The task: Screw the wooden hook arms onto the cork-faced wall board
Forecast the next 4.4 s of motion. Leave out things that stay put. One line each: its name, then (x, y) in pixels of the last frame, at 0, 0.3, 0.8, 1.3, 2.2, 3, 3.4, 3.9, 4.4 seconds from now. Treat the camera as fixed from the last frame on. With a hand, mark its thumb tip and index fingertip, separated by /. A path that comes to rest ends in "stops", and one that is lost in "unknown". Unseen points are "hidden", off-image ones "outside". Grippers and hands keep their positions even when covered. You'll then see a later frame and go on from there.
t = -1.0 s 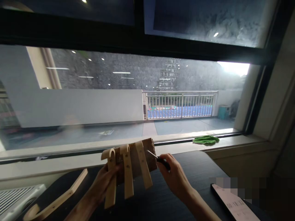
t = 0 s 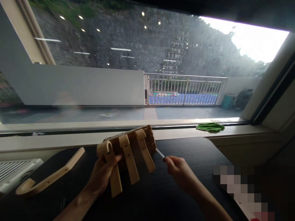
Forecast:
cork-faced board with three wooden hooks: (128, 152) (128, 153) (129, 154) (131, 155) (134, 155) (132, 155) (133, 154) (133, 155) (135, 156)
black-handled screwdriver: (164, 158) (164, 159) (159, 162) (159, 161) (161, 162) stops
left hand: (122, 156)/(119, 151) (122, 156)/(119, 152) (123, 157)/(121, 153) (126, 157)/(122, 153) (128, 158)/(123, 153) (127, 157)/(121, 150) (128, 159)/(120, 151) stops
right hand: (165, 160)/(166, 173) (166, 162)/(165, 170) (162, 166)/(158, 158) (161, 165)/(159, 158) (164, 168)/(163, 158) (165, 167)/(162, 163) (163, 165)/(164, 169) (166, 163)/(164, 164) (165, 165)/(165, 161)

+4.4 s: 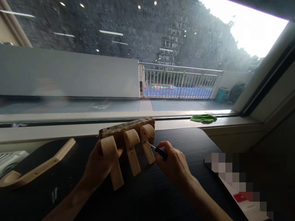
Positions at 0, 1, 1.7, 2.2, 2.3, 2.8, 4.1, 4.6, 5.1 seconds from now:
right hand: (159, 153)/(159, 149) (161, 152)/(156, 148) (159, 156)/(156, 148) (157, 151)/(158, 150) (158, 153)/(159, 147) (159, 151)/(159, 148) (160, 152)/(159, 149) (158, 153)/(159, 148) (159, 150)/(160, 158)

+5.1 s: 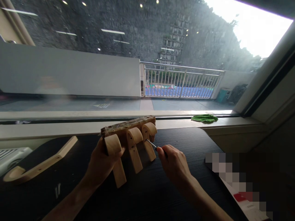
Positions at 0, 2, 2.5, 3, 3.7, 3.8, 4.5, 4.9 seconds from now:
black-handled screwdriver: (157, 148) (172, 136) (175, 133) (167, 140) (163, 138) (164, 141) (156, 147) (156, 146)
right hand: (160, 148)/(161, 157) (170, 137)/(171, 135) (171, 137)/(171, 134) (168, 139)/(169, 136) (167, 146)/(163, 133) (165, 147)/(164, 136) (160, 151)/(157, 146) (163, 152)/(156, 146)

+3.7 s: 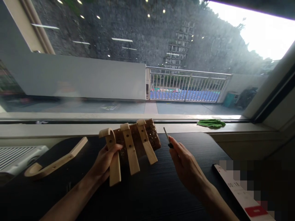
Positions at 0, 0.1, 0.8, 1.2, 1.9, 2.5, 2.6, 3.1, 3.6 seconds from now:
cork-faced board with three wooden hooks: (132, 144) (133, 144) (135, 147) (136, 148) (136, 146) (135, 146) (136, 146) (137, 147) (139, 147)
black-handled screwdriver: (169, 142) (170, 145) (162, 151) (162, 150) (160, 151) (160, 152) (161, 152) (162, 153) (164, 152)
left hand: (124, 146)/(124, 142) (125, 146)/(124, 143) (127, 148)/(126, 143) (129, 147)/(126, 144) (129, 149)/(123, 145) (130, 149)/(123, 144) (130, 149)/(124, 145) (132, 151)/(126, 144) (133, 151)/(127, 144)
right hand: (173, 150)/(169, 137) (171, 152)/(170, 140) (166, 155)/(163, 150) (169, 157)/(162, 150) (166, 157)/(162, 150) (164, 157)/(163, 154) (165, 158)/(163, 152) (164, 156)/(165, 158) (167, 156)/(165, 154)

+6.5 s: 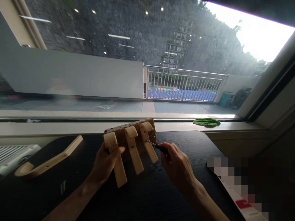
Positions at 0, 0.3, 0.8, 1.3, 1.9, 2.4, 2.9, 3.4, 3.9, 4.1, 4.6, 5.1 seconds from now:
cork-faced board with three wooden hooks: (132, 144) (132, 145) (127, 156) (108, 211) (117, 200) (119, 193) (121, 195) (121, 193) (120, 189) (120, 190) (120, 189) (120, 196)
black-handled screwdriver: (159, 147) (157, 146) (157, 163) outside outside outside outside outside outside outside outside outside
left hand: (123, 146)/(120, 141) (125, 148)/(121, 142) (118, 161)/(115, 152) outside/(93, 204) (100, 212)/(101, 188) (102, 206)/(104, 182) (103, 208)/(104, 184) (104, 207)/(103, 183) (105, 205)/(103, 181) (105, 206)/(104, 181) (105, 206)/(104, 182) (103, 211)/(104, 187)
right hand: (164, 154)/(160, 146) (165, 152)/(159, 147) (163, 166)/(160, 160) outside outside outside outside outside outside outside outside outside

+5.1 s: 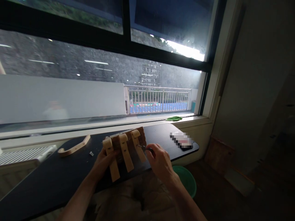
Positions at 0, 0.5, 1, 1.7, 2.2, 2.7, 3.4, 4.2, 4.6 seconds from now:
right hand: (149, 152)/(146, 148) (147, 153)/(146, 151) (148, 157)/(144, 150) (149, 158)/(144, 151) (148, 155)/(147, 154) (150, 157)/(145, 150) (150, 155)/(147, 152) stops

